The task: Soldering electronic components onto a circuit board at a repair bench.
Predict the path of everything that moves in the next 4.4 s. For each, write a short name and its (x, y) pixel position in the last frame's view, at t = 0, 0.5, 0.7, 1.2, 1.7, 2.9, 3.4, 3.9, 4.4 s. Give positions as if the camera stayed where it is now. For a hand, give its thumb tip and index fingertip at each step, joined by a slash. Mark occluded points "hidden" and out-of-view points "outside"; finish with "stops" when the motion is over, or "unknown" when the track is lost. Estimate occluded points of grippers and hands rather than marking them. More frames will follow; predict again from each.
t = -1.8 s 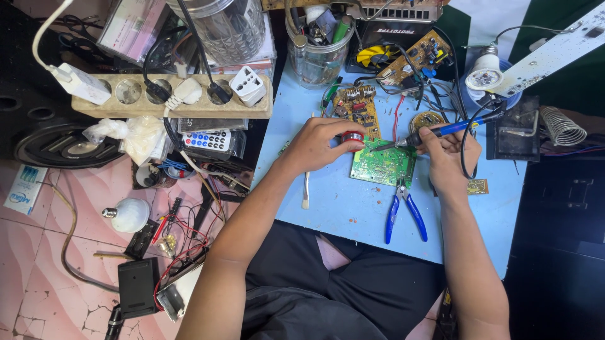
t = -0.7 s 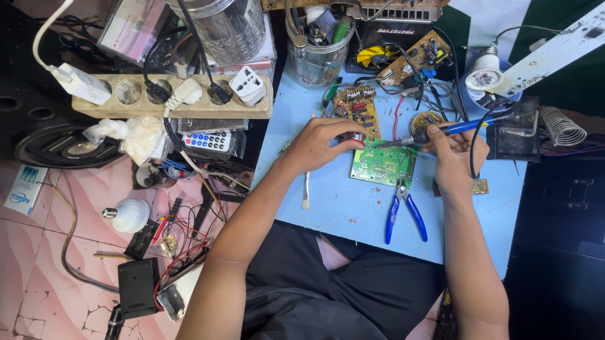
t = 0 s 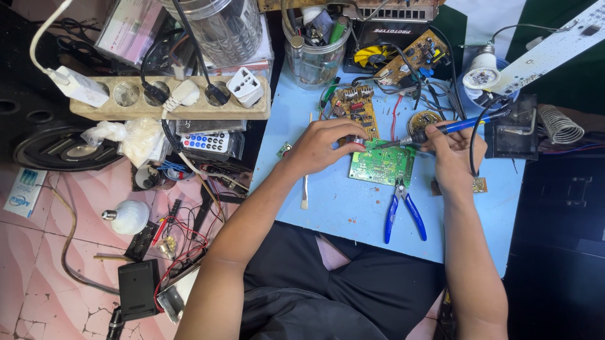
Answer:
blue soldering iron: (440, 130) (437, 132) (437, 131) (436, 132) (438, 132) (438, 132) (440, 131) (447, 127) (453, 127)
left hand: (365, 147)/(369, 137) (366, 148)/(369, 141) (368, 149)/(369, 141) (366, 148)/(368, 140) (367, 149)/(371, 139) (366, 150)/(371, 139) (366, 148)/(371, 137) (364, 146)/(367, 132) (366, 140)/(365, 124)
right hand: (429, 126)/(433, 125) (427, 126)/(431, 125) (427, 127)/(431, 126) (427, 128)/(432, 127) (428, 128)/(433, 127) (428, 127)/(432, 127) (429, 126)/(433, 126) (438, 123)/(442, 120) (447, 122)/(453, 119)

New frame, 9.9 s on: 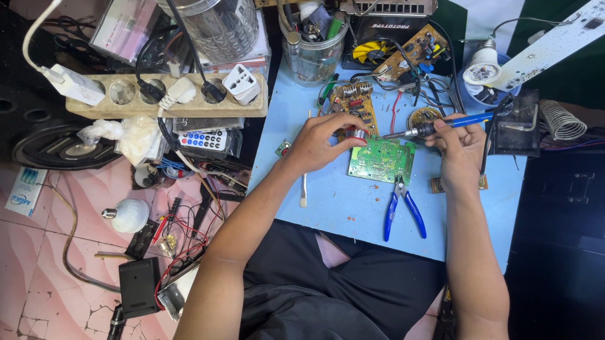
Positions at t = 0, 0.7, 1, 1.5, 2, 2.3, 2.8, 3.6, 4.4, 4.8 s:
right hand: (438, 121)/(444, 120) (438, 121)/(443, 120) (437, 121)/(443, 121) (430, 126)/(438, 123) stops

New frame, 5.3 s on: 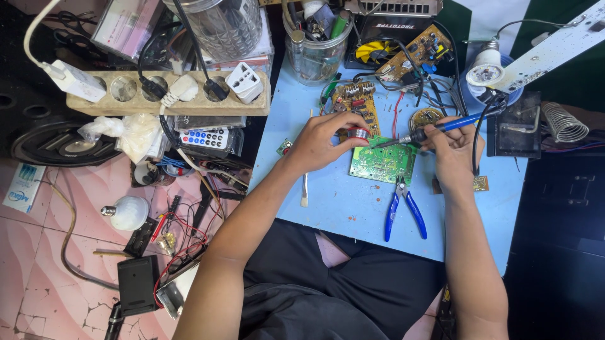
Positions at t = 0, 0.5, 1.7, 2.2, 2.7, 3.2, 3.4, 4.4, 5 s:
left hand: (367, 142)/(369, 126) (367, 142)/(368, 126) (368, 143)/(370, 125) (368, 143)/(369, 126) (367, 143)/(369, 125) (366, 143)/(367, 125) (363, 143)/(366, 127) (360, 140)/(364, 124) (361, 152)/(368, 139)

